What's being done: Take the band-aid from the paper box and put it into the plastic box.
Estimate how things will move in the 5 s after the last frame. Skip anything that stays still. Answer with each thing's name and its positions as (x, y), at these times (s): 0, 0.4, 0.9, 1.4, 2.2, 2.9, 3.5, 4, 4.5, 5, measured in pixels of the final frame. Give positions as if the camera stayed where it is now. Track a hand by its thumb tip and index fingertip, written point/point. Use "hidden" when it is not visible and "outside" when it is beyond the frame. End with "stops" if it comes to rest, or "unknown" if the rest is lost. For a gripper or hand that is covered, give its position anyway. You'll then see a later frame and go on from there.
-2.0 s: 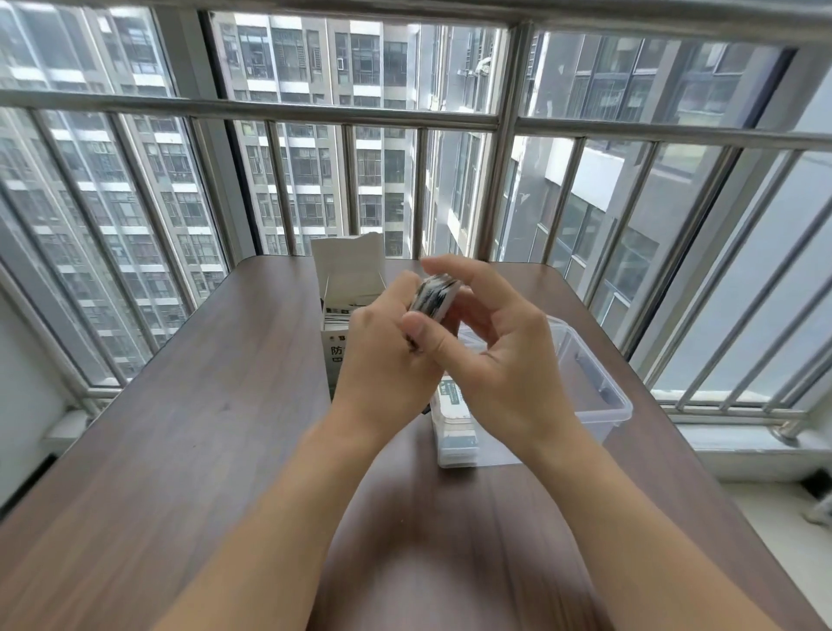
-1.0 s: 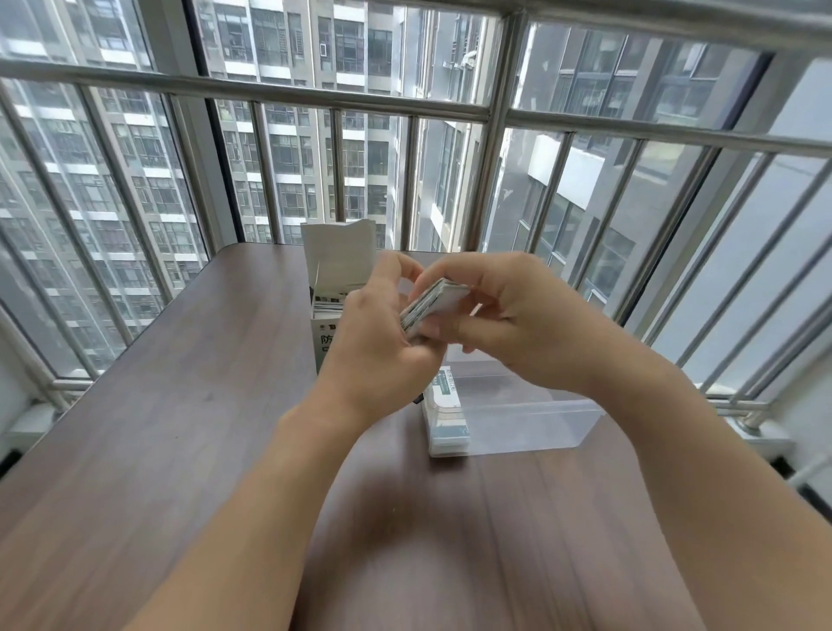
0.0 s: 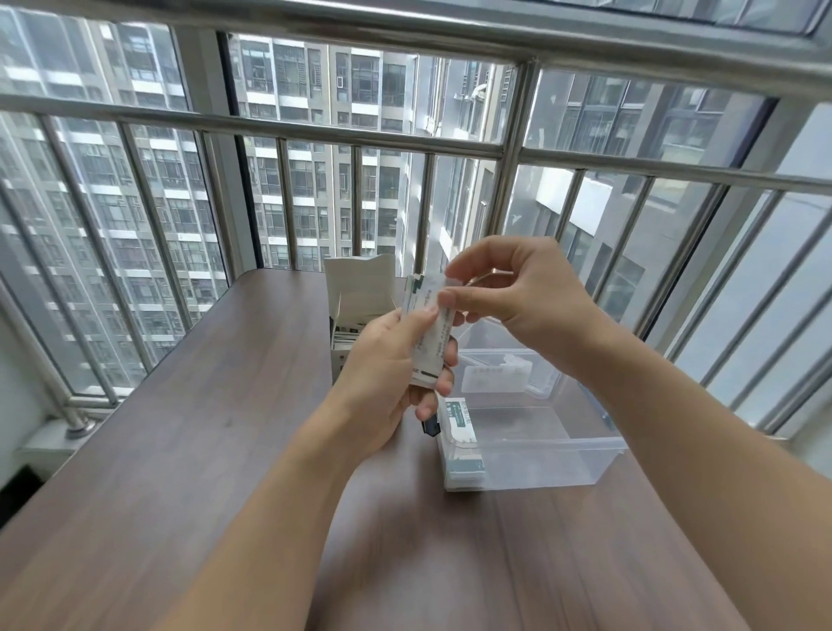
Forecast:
stack of white and green band-aids: (430, 330) (426, 332) (416, 328) (424, 329) (430, 325) (432, 332) (425, 326) (444, 335) (480, 327) (505, 427)
left hand: (435, 304)/(458, 321) (454, 314)/(462, 316) (395, 269)/(457, 309) (473, 333)/(464, 328) (465, 340)/(461, 348) (443, 359)/(455, 334) (409, 283)/(456, 311) (431, 294)/(455, 324) (410, 273)/(451, 306) (461, 336)/(449, 350)
right hand: (443, 303)/(449, 279) (443, 299)/(446, 287) (462, 282)/(463, 263) (444, 286)/(430, 225) (431, 318)/(424, 319) (424, 330)/(407, 319) (430, 287)/(411, 274) (452, 325)/(434, 314) (502, 311)/(486, 309) (506, 412)/(494, 409)

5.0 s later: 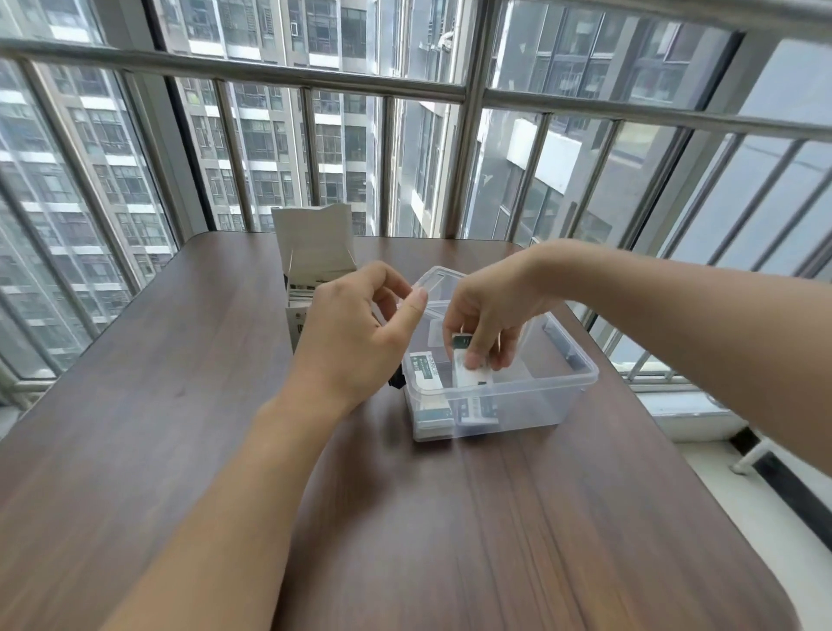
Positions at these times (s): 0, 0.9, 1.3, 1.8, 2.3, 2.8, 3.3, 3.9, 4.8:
stack of white and green band-aids: (472, 377) (458, 387) stops
left hand: (423, 286)/(411, 302) (415, 321)/(416, 307) (421, 311)/(418, 303) (291, 259)/(259, 227) (287, 278)/(310, 256) (288, 274)/(297, 252) (290, 271)/(300, 248) (288, 273)/(306, 248) (292, 274)/(298, 254)
right hand: (473, 363)/(461, 361) (453, 383)/(436, 342) (461, 376)/(437, 335) (313, 260)/(297, 259) (338, 275)/(329, 290) (333, 291)/(339, 294) (323, 277)/(325, 282) (322, 282)/(325, 281) (330, 283)/(331, 296)

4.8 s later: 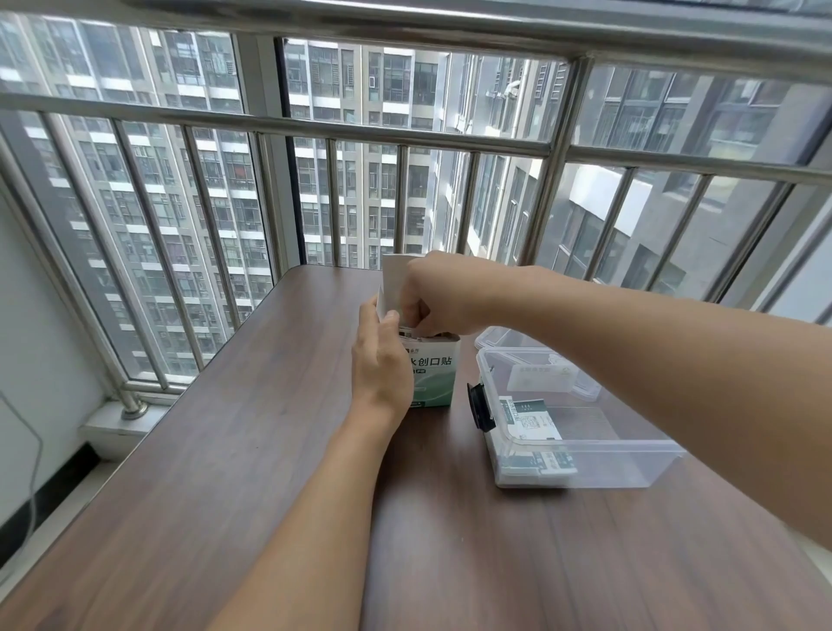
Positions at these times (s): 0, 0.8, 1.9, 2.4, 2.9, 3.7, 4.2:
stack of white and green band-aids: hidden (426, 302) (512, 323) (584, 393) (548, 424) (550, 434) (548, 438)
left hand: (391, 312)/(400, 295) (414, 301)/(379, 251) (513, 342)/(492, 323) (516, 335)/(515, 331) stops
right hand: (423, 322)/(424, 335) (443, 272)/(449, 278) (495, 318)/(486, 293) (580, 379)/(570, 381) (537, 406)/(513, 393) (530, 428)/(527, 400) (526, 427)/(524, 400)

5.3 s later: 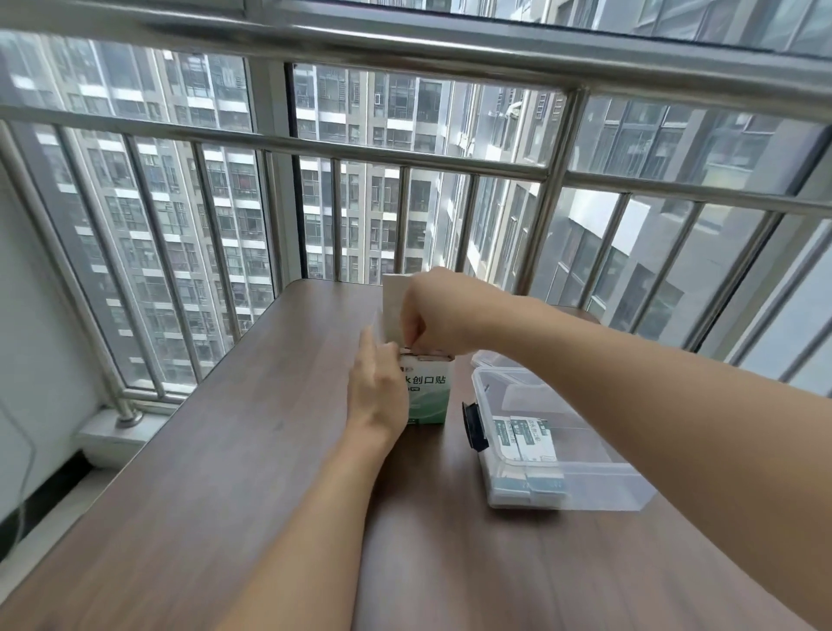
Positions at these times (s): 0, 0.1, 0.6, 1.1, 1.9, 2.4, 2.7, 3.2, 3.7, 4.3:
stack of white and green band-aids: hidden hidden hidden (425, 335) (430, 326) (439, 303) (445, 295) (518, 344) (520, 358) (513, 343)
left hand: (391, 344)/(404, 349) (388, 342)/(402, 356) (391, 337)/(406, 347) (394, 315)/(404, 327) (452, 327)/(423, 312) (453, 318)/(423, 302) (438, 294)/(431, 294) (507, 337)/(527, 345) (511, 322)/(570, 358) (545, 346)/(538, 364)
right hand: (428, 336)/(418, 349) (422, 343)/(413, 352) (420, 341)/(408, 353) (437, 315)/(436, 326) (441, 299)/(441, 307) (459, 257)/(459, 265) (458, 248)/(459, 254) (536, 311)/(531, 293) (527, 309)/(521, 297) (510, 310)/(512, 311)

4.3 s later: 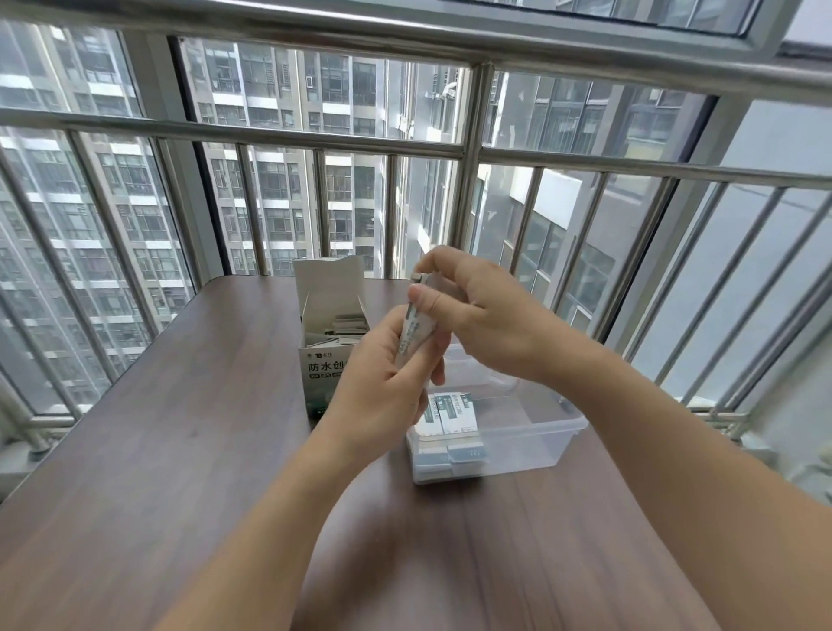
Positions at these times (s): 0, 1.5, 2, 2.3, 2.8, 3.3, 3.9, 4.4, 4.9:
stack of white and green band-aids: (416, 323) (390, 316) (390, 315) (402, 318) (386, 325) (406, 325) (408, 334) (420, 341) (510, 395)
left hand: (446, 322)/(443, 340) (389, 311)/(418, 306) (374, 296)/(432, 307) (422, 320)/(427, 295) (416, 339)/(406, 319) (447, 326)/(404, 288) (424, 346)/(406, 307) (459, 358)/(422, 306) (429, 355)/(426, 324)
right hand: (409, 290)/(413, 290) (478, 226)/(488, 219) (413, 349)/(416, 353) (413, 259)/(426, 217) (362, 306)/(357, 277) (389, 308)/(378, 309) (401, 327)/(394, 330) (431, 332)/(414, 324) (508, 381)/(492, 385)

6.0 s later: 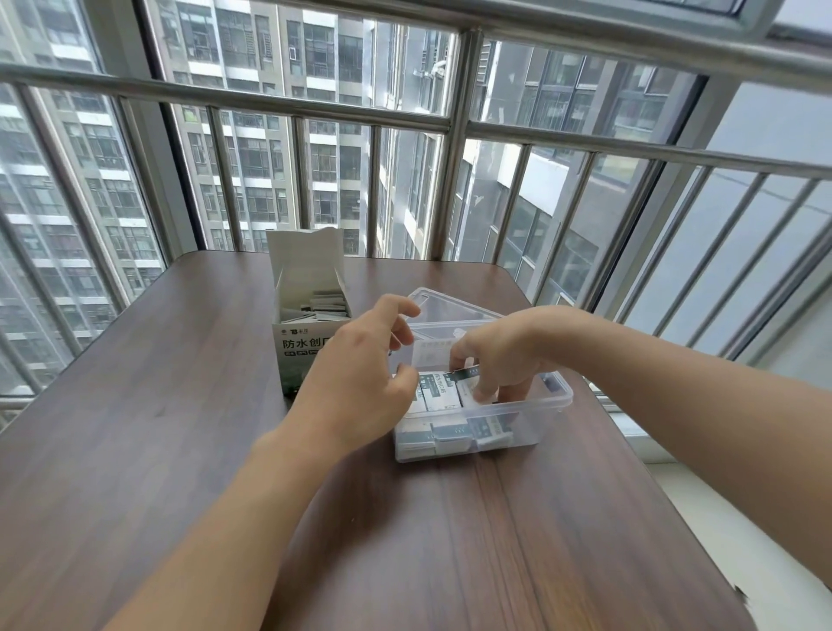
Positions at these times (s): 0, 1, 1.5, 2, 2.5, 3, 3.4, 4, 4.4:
stack of white and green band-aids: hidden hidden hidden hidden hidden hidden hidden (313, 292) (323, 244)
left hand: (402, 361)/(419, 313) (405, 360)/(419, 311) (391, 316)/(389, 283) (273, 279)/(272, 258) (278, 299)/(288, 270) (280, 314)/(278, 278) (288, 300)/(286, 277) (307, 297)/(257, 260) (332, 276)/(250, 228)
right hand: (481, 390)/(455, 374) (464, 390)/(442, 373) (455, 342)/(443, 323) (314, 298)/(308, 290) (309, 314)/(310, 312) (313, 302)/(306, 308) (320, 295)/(312, 313) (319, 262)/(332, 266) (346, 194)/(359, 196)

